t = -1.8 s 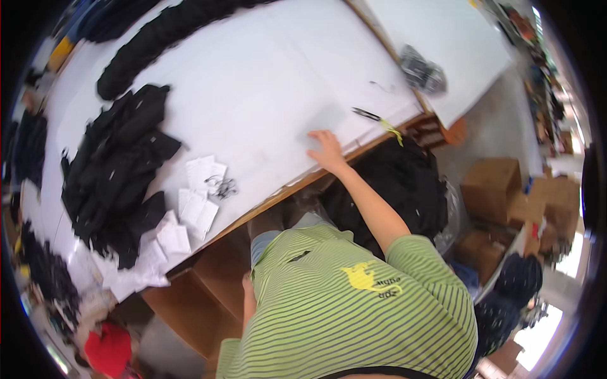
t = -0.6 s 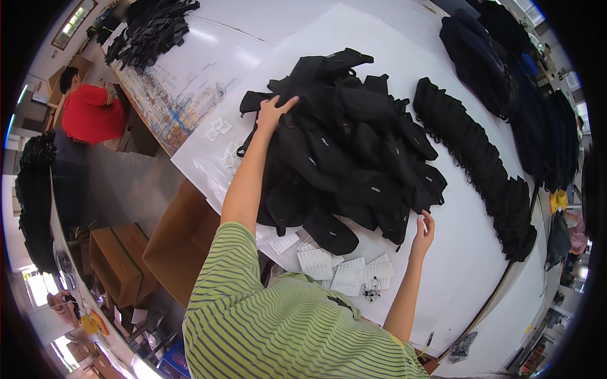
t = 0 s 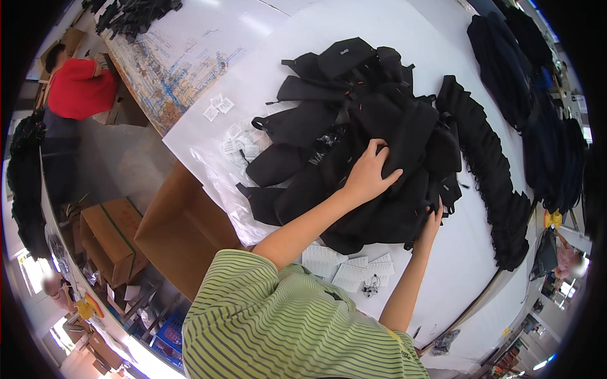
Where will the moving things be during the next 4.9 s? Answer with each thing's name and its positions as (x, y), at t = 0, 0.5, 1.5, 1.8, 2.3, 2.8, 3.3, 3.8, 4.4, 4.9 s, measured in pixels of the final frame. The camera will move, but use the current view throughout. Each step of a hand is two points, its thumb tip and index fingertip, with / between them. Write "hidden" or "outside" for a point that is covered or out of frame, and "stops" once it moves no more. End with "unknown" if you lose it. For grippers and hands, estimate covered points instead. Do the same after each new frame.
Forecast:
pile of black pouches: (375, 152) (361, 151) (362, 145) stops
bundle of black tag strings: hidden hidden hidden hidden hidden hidden hidden hidden (395, 319) (390, 307)
left hand: (401, 173)/(390, 158) (320, 145)/(319, 139) (299, 104)/(288, 103) (280, 100)/(268, 99) (239, 181)/(234, 182) (242, 182)/(237, 181) (236, 184)/(232, 182) (301, 229)/(297, 215) (401, 319)/(405, 311) (387, 314)/(387, 313)
right hand: (427, 206)/(434, 194) (445, 219)/(459, 208) (375, 324)/(379, 323) (389, 318)/(394, 323) (394, 315)/(401, 321) (382, 327)/(396, 340) (383, 326)/(396, 338) (400, 333)/(400, 335) (382, 321)/(380, 313) (382, 309)/(382, 306)

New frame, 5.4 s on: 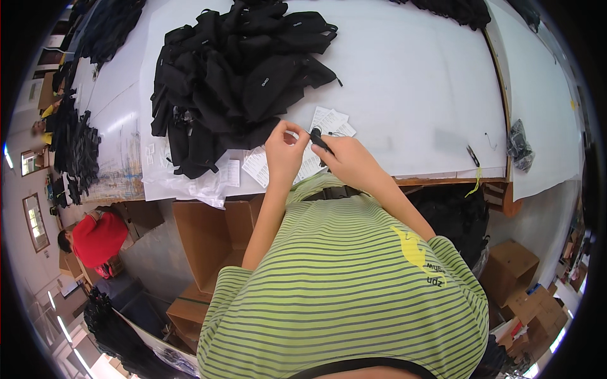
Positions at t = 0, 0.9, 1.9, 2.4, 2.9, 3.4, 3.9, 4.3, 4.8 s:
bundle of black tag strings: (321, 142) (325, 154) (332, 193) (350, 211) (368, 189) (414, 131) (390, 132) (396, 126) (396, 126)
black and white hang tag: hidden hidden hidden hidden hidden hidden (309, 160) (307, 164) (326, 158)
left hand: (304, 133)/(299, 134) (307, 136)/(303, 138) (271, 215)/(269, 212) (339, 187)/(334, 180) (349, 172)/(345, 166) (318, 155)/(306, 135) (303, 156)/(294, 153) (305, 157)/(295, 160) (338, 151)/(325, 146)
right hand: (315, 151)/(326, 154) (324, 131)/(320, 150) (344, 163)/(349, 175) (342, 190)/(340, 182) (358, 162)/(355, 166) (391, 134)/(390, 134) (372, 132)/(373, 127) (358, 128)/(362, 127) (393, 114)/(395, 113)

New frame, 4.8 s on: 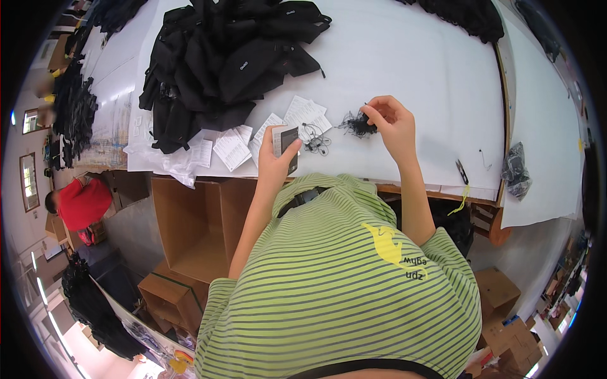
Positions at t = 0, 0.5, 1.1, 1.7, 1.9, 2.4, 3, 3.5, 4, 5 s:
black and white hang tag: (287, 147) (300, 149) (303, 157) (308, 155) (322, 130) (370, 111) (305, 151) (329, 149) (330, 146) (332, 130)
black zip pouch with loop: (249, 70) (249, 70) (249, 70) (249, 70) (249, 70) (267, 72) (311, 147) (304, 155) (319, 162) (310, 155)
left hand: (300, 141)/(290, 135) (312, 149)/(306, 141) (312, 156)/(312, 146) (303, 126)/(303, 127) (318, 87)/(317, 85) (289, 72)/(284, 70) (300, 151)/(300, 146) (286, 148)/(287, 147) (318, 158)/(317, 153) (316, 145)/(316, 142)
right hand: (366, 108)/(370, 108) (325, 144)/(327, 141) (324, 149)/(326, 142) (323, 143)/(324, 144) (333, 124)/(335, 129) (381, 116)/(381, 120) (309, 156)/(314, 153) (336, 142)/(341, 139) (345, 146)/(343, 138) (334, 132)/(330, 140)

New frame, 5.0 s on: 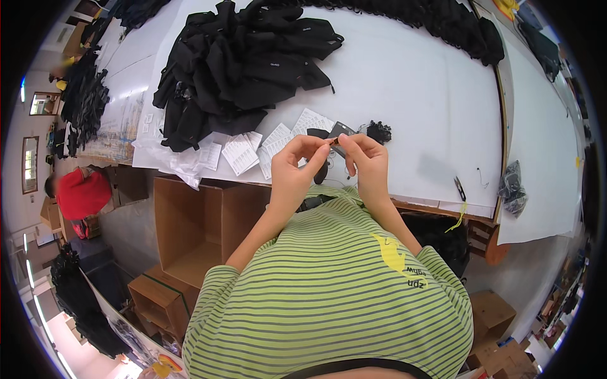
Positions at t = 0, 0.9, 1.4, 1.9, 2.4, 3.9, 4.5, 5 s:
black and white hang tag: (341, 135) (338, 137) (339, 124) (335, 128) (334, 132) (391, 106) (381, 199) (400, 175)
black zip pouch with loop: (321, 156) (319, 174) (321, 171) (322, 168) (323, 166) (343, 172) (325, 182) (306, 175)
left hand: (326, 149)/(326, 146) (324, 157)/(323, 153) (324, 153)/(323, 147) (325, 155)/(325, 150) (318, 153)/(313, 140) (337, 176)/(331, 171) (310, 195)/(320, 188) (297, 192)/(294, 185)
right hand: (343, 138)/(338, 145) (329, 163)/(331, 167) (332, 155)/(335, 154) (343, 151)/(338, 157) (343, 149)/(341, 157) (435, 118)/(422, 115) (378, 185)/(368, 174) (395, 168)/(395, 163)

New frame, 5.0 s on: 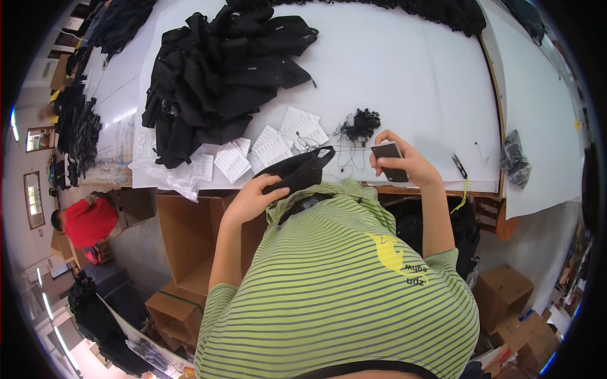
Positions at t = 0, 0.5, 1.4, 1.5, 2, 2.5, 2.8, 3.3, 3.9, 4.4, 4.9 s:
black and white hang tag: (390, 161) (409, 102) hidden hidden hidden hidden hidden hidden hidden hidden hidden
black zip pouch with loop: (294, 174) (322, 179) (326, 177) (327, 177) (326, 170) (320, 170) (311, 168) (290, 163) (290, 160) (297, 158) (290, 159)
black zip pouch: hidden hidden hidden hidden (170, 143) (170, 143) (177, 134) (192, 144) (184, 128) (172, 132) (172, 132)
left hand: (288, 192)/(285, 185) (314, 196)/(306, 188) (327, 190)/(324, 180) (328, 192)/(324, 182) (332, 185)/(328, 177) (186, 149)/(180, 147) (173, 153)/(175, 150) (183, 151)/(179, 148) (186, 131)/(183, 126) (183, 148)/(175, 147) (189, 131)/(183, 125)
right hand: (383, 155)/(383, 150) (409, 98)/(402, 106) (333, 174)/(348, 170) (335, 177)/(347, 171) (341, 168)/(343, 161) (338, 183)/(348, 174) (327, 177)/(341, 169) (302, 170)/(316, 163) (304, 167)/(318, 160) (307, 167)/(323, 160) (302, 166)/(316, 159)

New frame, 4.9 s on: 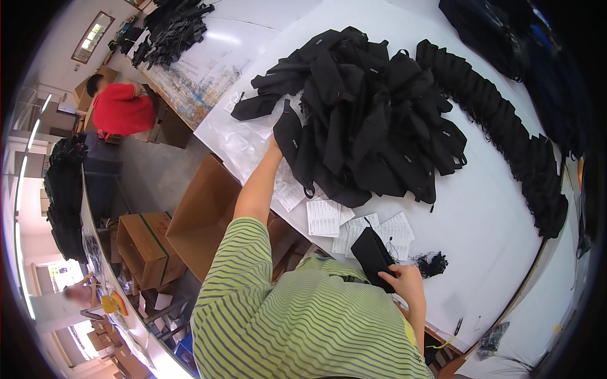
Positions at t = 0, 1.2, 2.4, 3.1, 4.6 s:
black zip pouch with loop: (376, 259) (382, 264) (399, 260) stops
handful of small white sachets: hidden (267, 136) (414, 223) stops
left hand: (291, 129)/(289, 119) (282, 134)/(273, 128) (416, 212)/(418, 201) (405, 195)/(404, 187) (397, 275)/(402, 273)
right hand: (382, 274)/(393, 275) (387, 280)/(396, 282) (399, 279)/(403, 274) (400, 277)/(403, 273) (404, 283)/(413, 278)

